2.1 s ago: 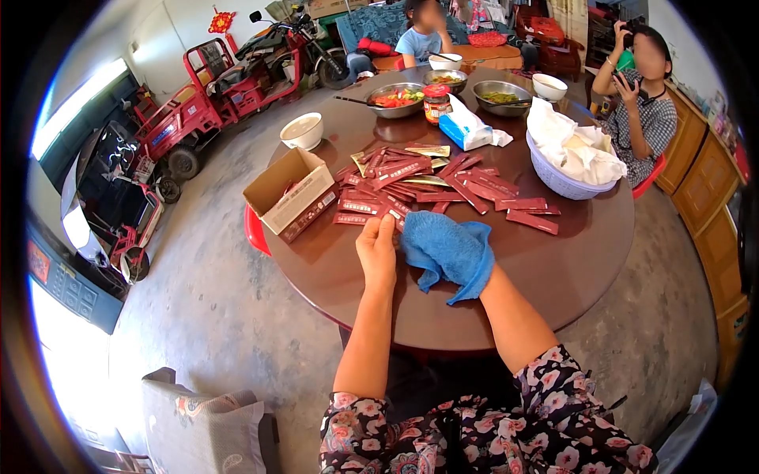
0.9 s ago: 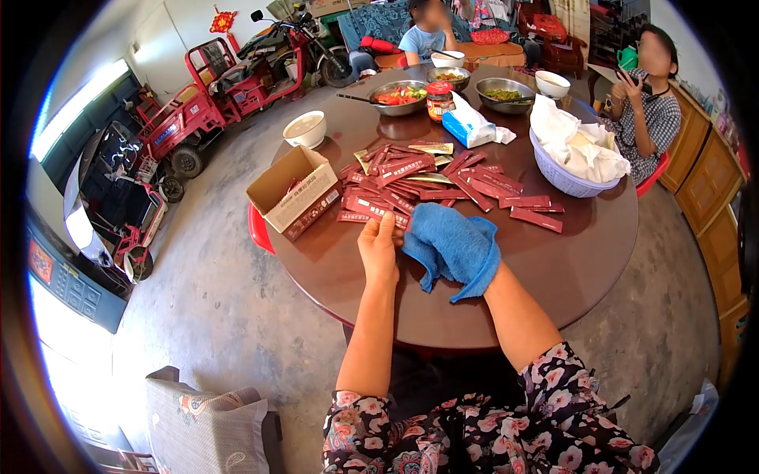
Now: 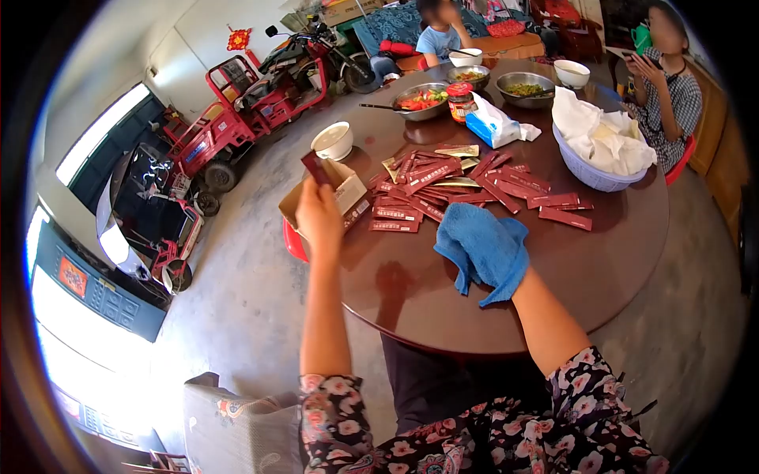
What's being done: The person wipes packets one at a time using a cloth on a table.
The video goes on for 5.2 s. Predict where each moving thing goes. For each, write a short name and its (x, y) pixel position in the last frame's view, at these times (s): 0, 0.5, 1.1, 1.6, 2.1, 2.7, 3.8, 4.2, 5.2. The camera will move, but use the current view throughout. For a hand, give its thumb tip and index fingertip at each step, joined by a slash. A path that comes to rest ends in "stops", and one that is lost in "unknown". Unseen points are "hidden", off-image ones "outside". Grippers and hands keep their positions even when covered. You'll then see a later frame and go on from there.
blue cloth: (483, 248) (486, 246) (485, 241) (491, 238) (487, 244) (498, 237) (501, 235) (499, 232) (481, 251)
dark red stick packet: (394, 225) (394, 225) (398, 224) (460, 200) (456, 202) (463, 229) (462, 219) (460, 210) (432, 221)
left hand: (326, 187)/(326, 179) (341, 197)/(342, 188) (394, 228)/(389, 226) (457, 221)/(458, 220) (452, 235)/(455, 232) (461, 241)/(461, 242) (457, 238)/(457, 239) (454, 236)/(454, 235) (428, 225)/(435, 233)
right hand: (452, 245)/(448, 231) (457, 230)/(450, 220) (465, 204)/(451, 220) (456, 229)/(457, 233) (451, 228)/(452, 231) (466, 247)/(466, 234) (459, 236)/(469, 233) (461, 226)/(466, 227) (443, 239)/(441, 242)

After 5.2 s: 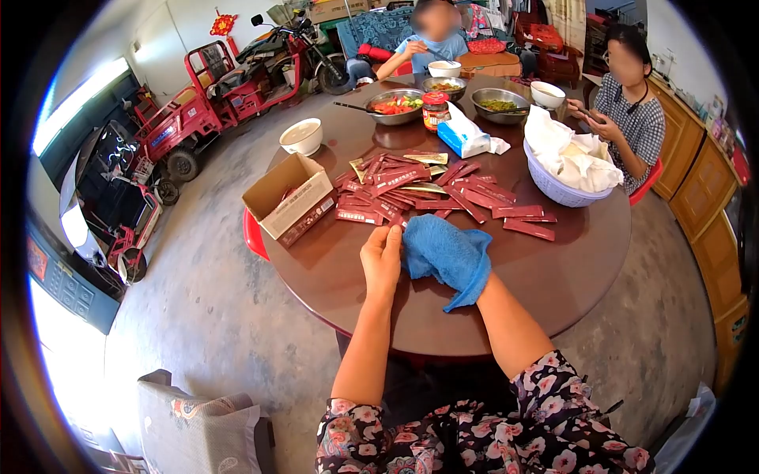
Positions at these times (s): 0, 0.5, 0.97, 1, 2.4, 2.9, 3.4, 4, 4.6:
blue cloth: (448, 255) (445, 259) (445, 258) (445, 258) (443, 258) (448, 255) (454, 250) (463, 246) (458, 244)
dark red stick packet: (398, 223) (382, 231) (378, 214) (377, 215) (375, 219) (282, 156) hidden hidden hidden
left hand: (395, 226)/(401, 235) (359, 225)/(371, 234) (394, 225)/(399, 235) (391, 224)/(396, 234) (386, 224)/(392, 234) (279, 177)/(279, 169) (364, 208)/(368, 197) (388, 217)/(385, 212) (412, 225)/(411, 217)
right hand: (411, 240)/(408, 244) (411, 246)/(417, 255) (412, 242)/(414, 248) (411, 242)/(413, 249) (412, 255)/(418, 252) (413, 260)/(418, 251) (424, 248)/(430, 247) (432, 230)/(438, 228) (420, 226)/(417, 228)

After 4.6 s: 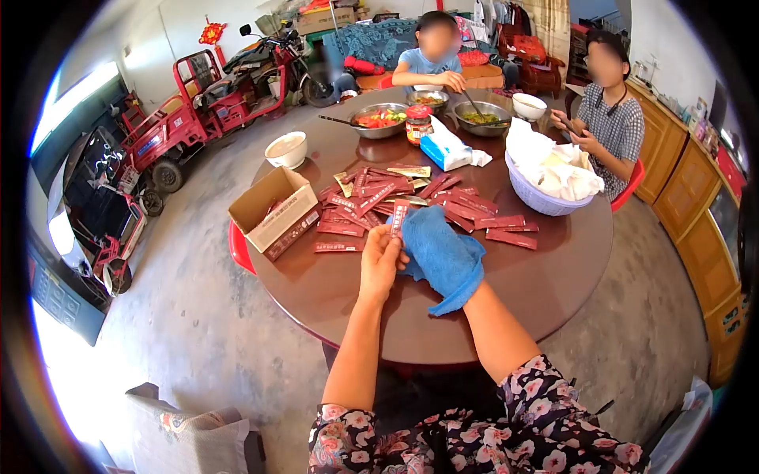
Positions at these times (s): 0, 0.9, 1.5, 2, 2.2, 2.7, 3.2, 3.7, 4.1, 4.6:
blue cloth: (442, 255) (445, 256) (451, 250) (441, 256) (438, 257) (444, 250) (443, 251) (428, 268) (429, 268) (419, 240)
dark red stick packet: (397, 220) (407, 246) (418, 237) (404, 214) (411, 214) (413, 233) (426, 198) (370, 230) (364, 213) (207, 83)
left hand: (396, 236)/(395, 229) (414, 253)/(413, 257) (415, 256)/(413, 262) (404, 244)/(404, 251) (405, 248)/(405, 256) (415, 254)/(414, 260) (390, 239)/(393, 240) (371, 233)/(378, 241) (371, 226)/(380, 232) (209, 101)/(208, 106)
right hand: (404, 238)/(402, 239) (411, 252)/(415, 250) (419, 243)/(426, 237) (407, 249)/(407, 247) (403, 251)/(406, 251) (412, 239)/(419, 238) (403, 232)/(404, 243) (394, 269)/(398, 267) (396, 269)/(403, 267) (398, 221)/(406, 239)

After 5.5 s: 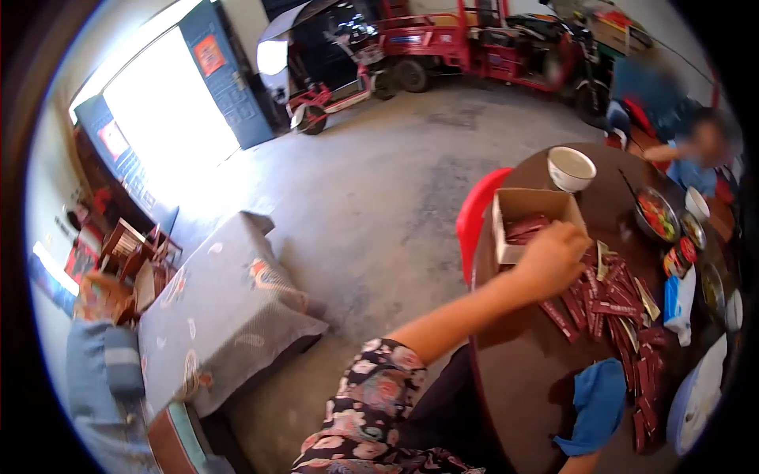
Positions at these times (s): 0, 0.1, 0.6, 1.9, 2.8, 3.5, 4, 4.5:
left hand: (576, 265)/(583, 242) (583, 294)/(590, 273) (579, 335)/(585, 322) unknown
right hand: (613, 361)/(599, 381) (611, 364)/(597, 383) (597, 386)/(592, 390) unknown

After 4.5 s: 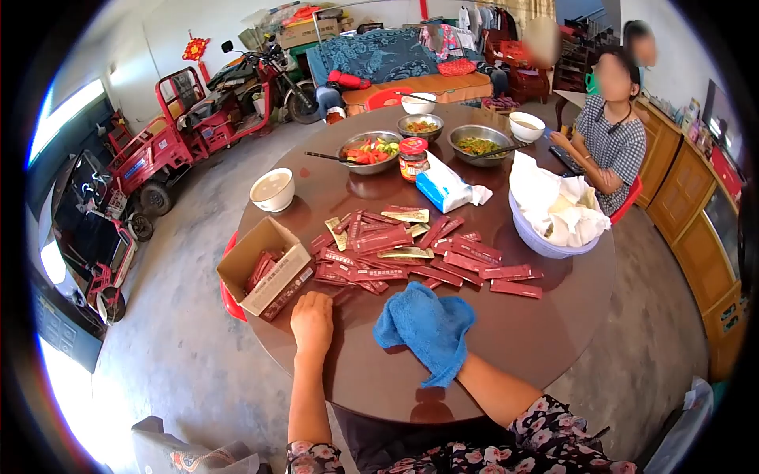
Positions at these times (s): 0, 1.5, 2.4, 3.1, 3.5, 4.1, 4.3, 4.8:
blue cloth: (426, 329) (450, 326) (425, 349) (405, 351) stops
dark red stick packet: hidden (400, 312) (368, 317) hidden hidden hidden hidden hidden
left hand: (331, 301)/(328, 303) (394, 329)/(399, 336) (361, 313)/(368, 318) (244, 253)/(233, 233) (369, 308)/(365, 281) outside outside outside
right hand: (400, 319)/(403, 316) (421, 316)/(423, 315) (396, 361)/(401, 358) (427, 348)/(426, 337) (617, 350)/(608, 335) (374, 451)/(363, 429) outside/(342, 459) outside/(356, 467)

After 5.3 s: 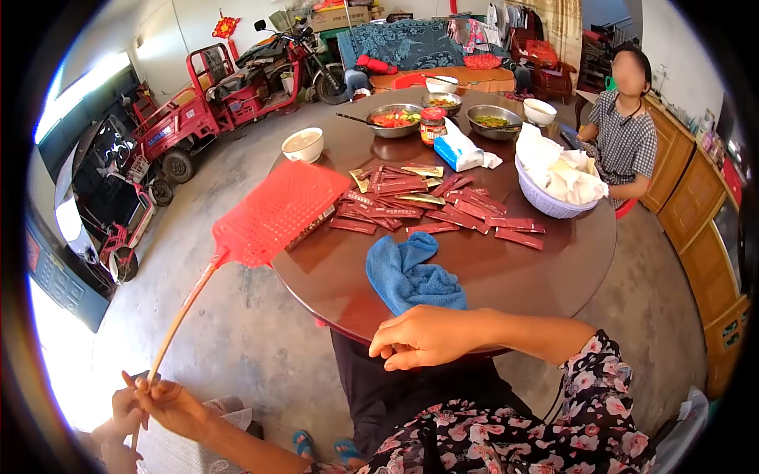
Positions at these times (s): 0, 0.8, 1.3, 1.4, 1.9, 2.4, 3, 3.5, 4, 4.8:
red fly swatter: (202, 284) (111, 152) (86, 146) (88, 147) (122, 254) (691, 196) (513, 224) (531, 156) (507, 127) (451, 169)
left hand: (143, 391)/(125, 370) (127, 285)/(116, 259) (90, 328)/(64, 305) (87, 299)/(70, 257) (86, 153)/(89, 131) (288, 226)/(214, 175) (338, 255)/(318, 209) (362, 264)/(354, 224) (387, 260)/(383, 226) (416, 239)/(415, 208)
right hand: (391, 369)/(383, 357) (408, 369)/(399, 357) (416, 373)/(404, 361) (408, 373)/(394, 361) (304, 452)/(250, 348) (613, 286)/(625, 244) (623, 311)/(615, 288) (638, 299)/(629, 270) (602, 274)/(598, 247) (545, 223)/(536, 212)

